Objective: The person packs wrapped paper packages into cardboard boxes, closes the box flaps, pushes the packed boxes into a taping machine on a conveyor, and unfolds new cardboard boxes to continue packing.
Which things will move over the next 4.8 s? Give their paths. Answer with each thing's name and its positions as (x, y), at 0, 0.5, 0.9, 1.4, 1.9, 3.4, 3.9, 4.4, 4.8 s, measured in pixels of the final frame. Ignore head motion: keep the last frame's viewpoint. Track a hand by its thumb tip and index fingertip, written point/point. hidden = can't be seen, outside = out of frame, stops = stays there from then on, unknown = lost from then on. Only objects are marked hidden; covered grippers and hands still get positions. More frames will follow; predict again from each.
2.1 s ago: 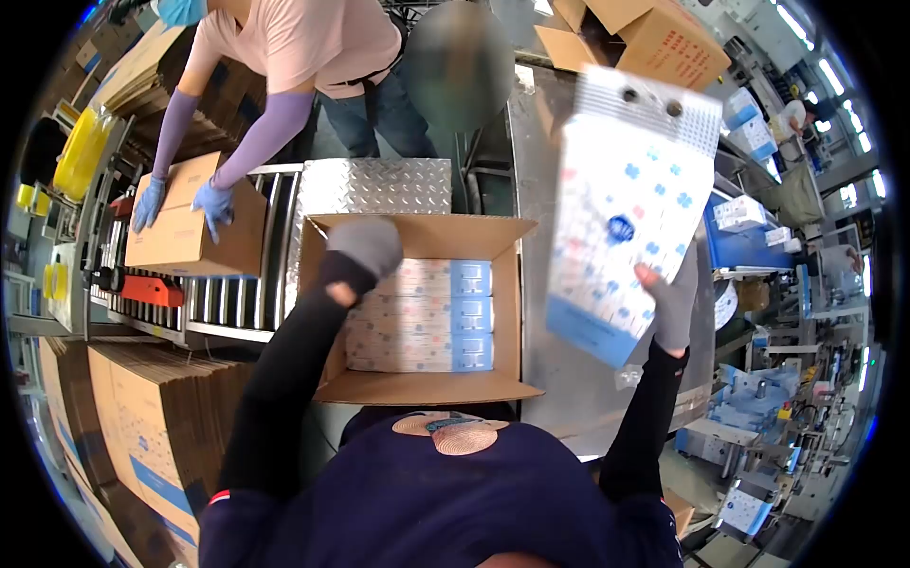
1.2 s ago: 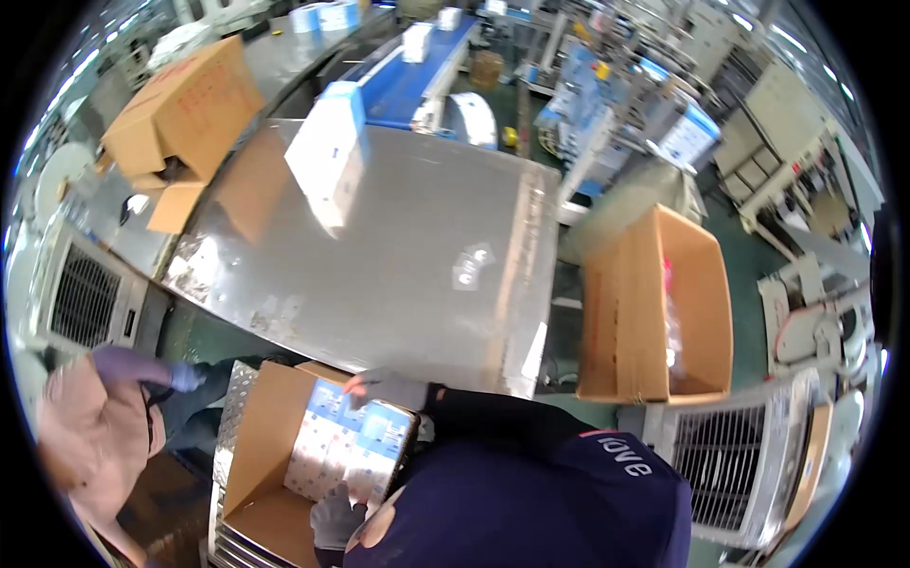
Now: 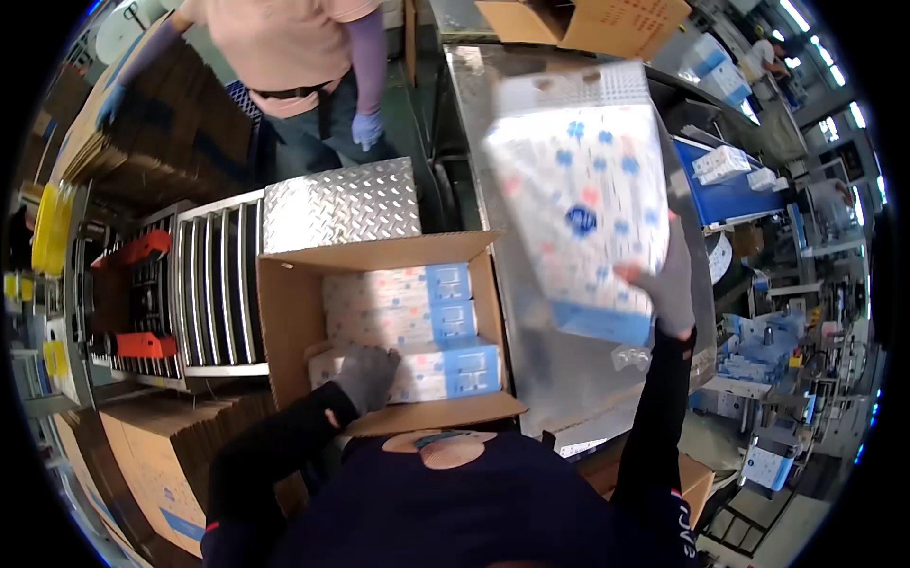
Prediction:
cardboard box with blue stripe: (391, 335) (391, 335) (391, 335) (391, 335) (391, 335) (180, 342) (193, 333) (107, 289) (92, 296)
white and blue paper package: (586, 213) (391, 347) (412, 326) (404, 326) (385, 341) (157, 334) hidden hidden hidden
white and blue paper package: (721, 166) (721, 166) (721, 166) (635, 165) (575, 276) hidden hidden hidden hidden
left hand: (387, 390)/(387, 356) (389, 386)/(386, 336) (390, 372)/(385, 309) (390, 362)/(386, 302) (383, 342)/(391, 313) (145, 304)/(143, 282) (175, 311)/(170, 287) (124, 278)/(112, 264) (123, 311)/(104, 302)
right hand: (619, 268)/(647, 211) (421, 360)/(410, 308) (589, 261)/(617, 241) (594, 156)/(605, 112) (606, 350)/(636, 272) (246, 358)/(253, 304) (269, 352)/(283, 332) (152, 258)/(169, 237) (128, 292)/(138, 259)

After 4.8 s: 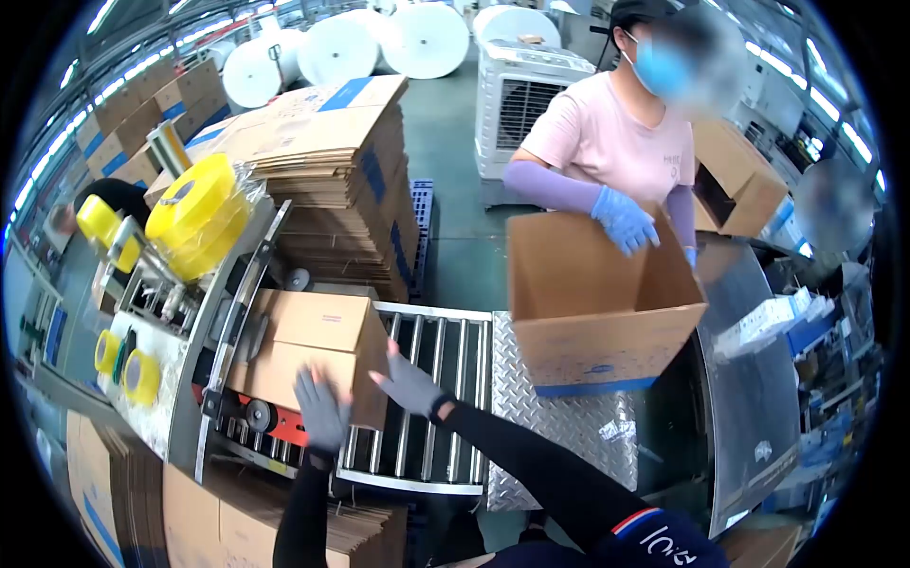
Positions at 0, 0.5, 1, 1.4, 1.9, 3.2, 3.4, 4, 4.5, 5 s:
cardboard box with blue stripe: (310, 355) (291, 441) (291, 441) hidden hidden hidden hidden hidden hidden hidden
cardboard box with blue stripe: (220, 528) outside outside (589, 514) outside (731, 502) (704, 491) (696, 462) (689, 444) (690, 434)
left hand: (351, 394)/(313, 368) outside (695, 506)/(691, 500) outside/(686, 557) (686, 542)/(678, 541) (760, 479)/(739, 465) (684, 490)/(686, 458) (501, 497)/(510, 478) (632, 470)/(623, 443) (659, 463)/(653, 457)
right hand: (374, 374)/(395, 339) (612, 514)/(607, 508) outside (654, 456)/(646, 439) outside (736, 472)/(747, 449) (730, 476)/(711, 472) (785, 504)/(791, 455) (713, 455)/(733, 424) (718, 424)/(717, 417)

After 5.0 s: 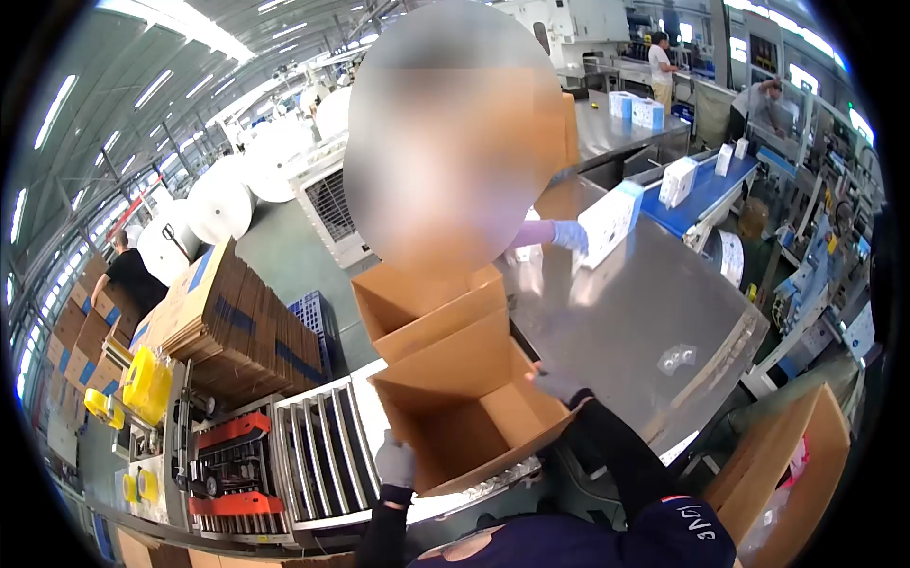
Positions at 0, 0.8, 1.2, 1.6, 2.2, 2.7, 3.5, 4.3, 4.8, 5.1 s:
left hand: (401, 441)/(398, 437) (418, 429)/(403, 429) (417, 427)/(395, 421) (466, 412)/(458, 375) (568, 497)/(578, 468) (569, 495)/(578, 459) (568, 519)/(580, 488) (382, 426)/(362, 417) (406, 433)/(406, 433) (397, 425)/(378, 410)
right hand: (535, 376)/(539, 369) (594, 446)/(593, 417) (590, 446)/(589, 415) (591, 442)/(592, 415) (591, 445)/(588, 415) (586, 447)/(586, 414) (588, 445)/(590, 414) (591, 443)/(595, 411) (589, 441)/(596, 411) (745, 437)/(770, 423)

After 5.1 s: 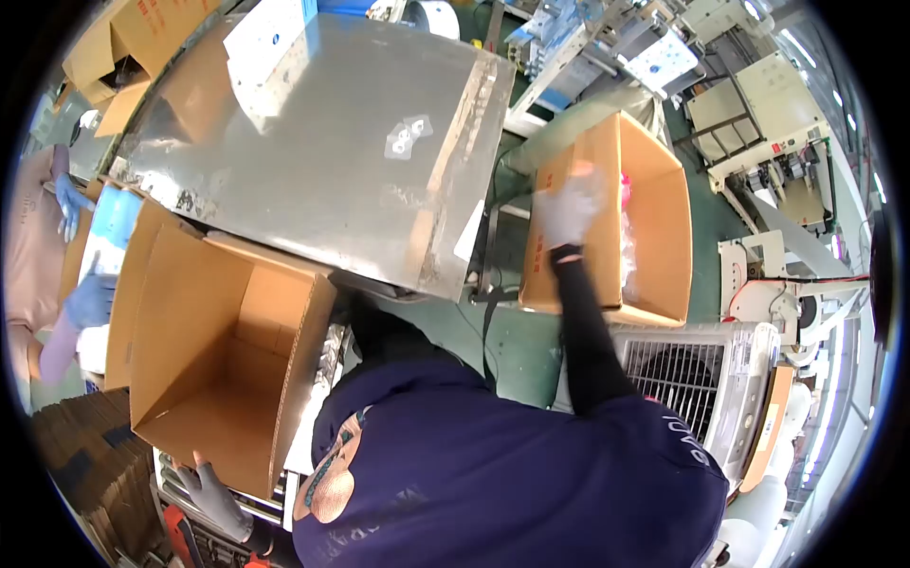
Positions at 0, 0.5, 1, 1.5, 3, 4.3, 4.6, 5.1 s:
cardboard box with blue stripe: (227, 348) (227, 357) (229, 355) (227, 353) (227, 355) (240, 373) stops
white and blue paper package: (270, 31) (270, 31) (270, 31) (270, 31) (270, 31) (63, 261) (239, 367) (224, 351)
white and blue paper package: hidden hidden hidden hidden (275, 11) (257, 129) (109, 376) (245, 360)
open carton with plastic scraps: (609, 224) (606, 226) (604, 221) (600, 220) (575, 163) stops
left hand: (192, 455)/(172, 452) (193, 437)/(158, 444) (189, 433)/(152, 436) (186, 421)/(151, 425) (136, 381)/(91, 385) (118, 337)/(79, 296) (257, 378)/(239, 363) (267, 371)/(256, 373)
right hand: (554, 188)/(585, 166) (601, 234)/(609, 225) (602, 220)/(614, 219) (602, 243)/(615, 247) (340, 69)/(335, 28) (301, 104)/(282, 77) (151, 307)/(121, 271) (244, 354)/(243, 350)

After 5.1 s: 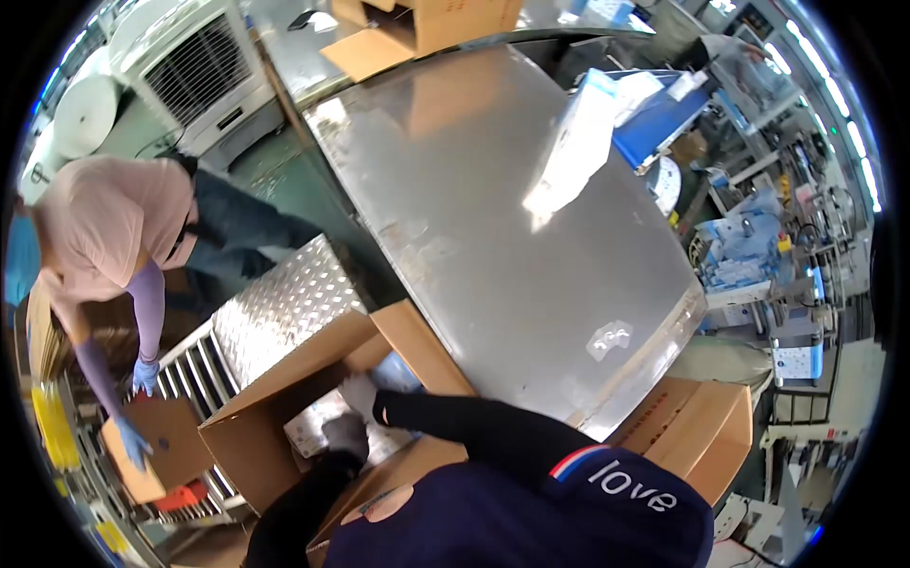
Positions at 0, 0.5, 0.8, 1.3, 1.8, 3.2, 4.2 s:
white and blue paper package: (367, 433) (423, 395) (423, 395) (423, 395) hidden hidden hidden
white and blue paper package: (348, 405) (374, 389) (372, 391) (368, 394) stops
white and blue paper package: (580, 135) (580, 135) (526, 203) (486, 233) (358, 444) (355, 370) (355, 370)
white and blue paper package: (636, 92) (636, 92) (636, 92) (588, 127) (528, 215) (408, 447) (392, 445)
white and blue paper package: hidden (676, 62) (676, 62) (676, 62) (676, 62) (676, 62) (582, 128)
left hand: (368, 436)/(356, 428) (389, 411)/(367, 393) (542, 254)/(495, 181) (508, 235)/(487, 189) (353, 455)/(346, 413) (440, 391)/(419, 389) (330, 418)/(319, 402)
right hand: (350, 396)/(350, 390) (546, 137)/(580, 110) (566, 194)/(587, 161) (576, 166)/(562, 121) (577, 227)/(578, 194) (585, 349)/(589, 345) (575, 109)/(562, 86)

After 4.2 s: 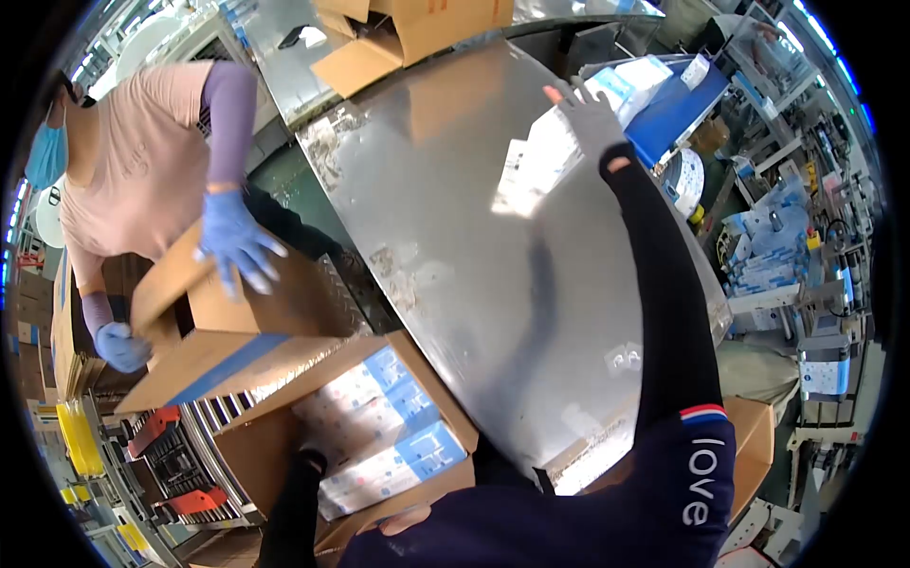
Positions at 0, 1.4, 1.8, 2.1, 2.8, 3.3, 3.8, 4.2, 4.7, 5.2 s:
cardboard box with blue stripe: (346, 440) (346, 440) (346, 440) (332, 441) (227, 465) (222, 483) (155, 475) (153, 513) stops
white and blue paper package: (566, 138) (296, 457) (342, 450) (320, 456) (320, 456) hidden hidden hidden hidden hidden
white and blue paper package: (636, 85) (498, 264) (275, 439) (292, 419) hidden hidden hidden hidden hidden hidden
left hand: (337, 435)/(326, 419) (316, 458)/(291, 431) (359, 448)/(336, 422) (246, 485)/(244, 483) (170, 453)/(172, 446) (192, 460)/(183, 446) (150, 475)/(142, 464) (201, 542)/(181, 542) outside outside
right hand: (570, 110)/(552, 85) (531, 276)/(536, 231) (311, 432)/(274, 409) (346, 406)/(337, 368) (257, 473)/(238, 434) (252, 487)/(254, 464) (174, 446)/(173, 426) (164, 474)/(160, 451) (310, 525)/(300, 506) (345, 529)/(329, 516)

